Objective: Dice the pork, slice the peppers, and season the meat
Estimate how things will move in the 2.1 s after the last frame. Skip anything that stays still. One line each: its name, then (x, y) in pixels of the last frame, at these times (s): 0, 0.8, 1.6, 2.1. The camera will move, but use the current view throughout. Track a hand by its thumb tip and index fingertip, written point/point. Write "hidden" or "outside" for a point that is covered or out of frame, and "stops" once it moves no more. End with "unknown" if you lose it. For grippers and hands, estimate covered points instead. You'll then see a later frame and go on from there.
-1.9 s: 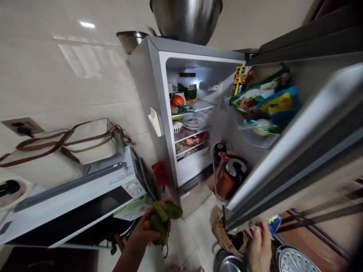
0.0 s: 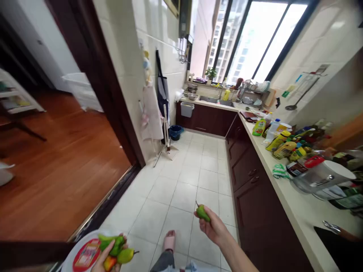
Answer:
bunch of small green and orange peppers: (115, 251) (192, 131) (209, 107) (228, 101)
single short green pepper: (203, 214) (213, 128) (227, 114) (238, 105)
left hand: (125, 227)/(125, 218) (192, 130)/(192, 129) (209, 106)/(209, 106) (230, 100)/(229, 102)
right hand: (201, 205)/(199, 208) (214, 125)/(212, 128) (228, 112)/(227, 114) (237, 103)/(237, 106)

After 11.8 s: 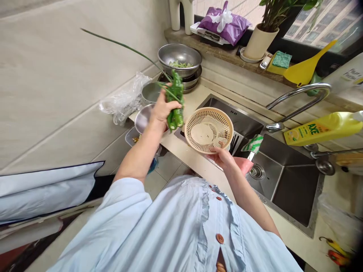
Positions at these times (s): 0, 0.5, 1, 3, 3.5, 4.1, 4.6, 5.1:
beige plastic colander: (209, 130) (227, 140) (218, 151) hidden (253, 131) (265, 209) outside outside
gray-green plastic basin: (153, 91) (153, 91) (153, 91) (152, 87) (206, 114) (253, 213) outside hidden
bunch of long green peppers and scallion: (175, 102) (153, 122) (150, 122) (150, 122) (150, 122) hidden hidden hidden
left hand: (181, 107)/(174, 87) (156, 124)/(143, 105) (161, 109)/(158, 94) (136, 89)/(135, 87) (184, 110)/(184, 106) (258, 185)/(254, 185) outside outside
right hand: (211, 148)/(211, 142) (234, 155)/(245, 136) (234, 163)/(235, 148) unknown

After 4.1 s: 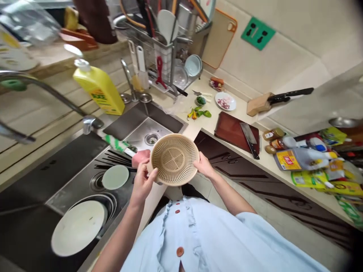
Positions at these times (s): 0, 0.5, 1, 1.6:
single short green pepper: (208, 114) (208, 114) (206, 123) (187, 113)
beige plastic colander: (174, 159) (244, 142) (230, 125) (204, 114)
gray-green plastic basin: (179, 167) (225, 140) hidden hidden
left hand: (153, 168)/(156, 166) (211, 119)/(212, 119) (207, 122)/(206, 120) (191, 113)/(185, 114)
right hand: (194, 161)/(194, 156) (251, 149)/(252, 149) (241, 128)/(240, 129) (218, 115)/(219, 117)

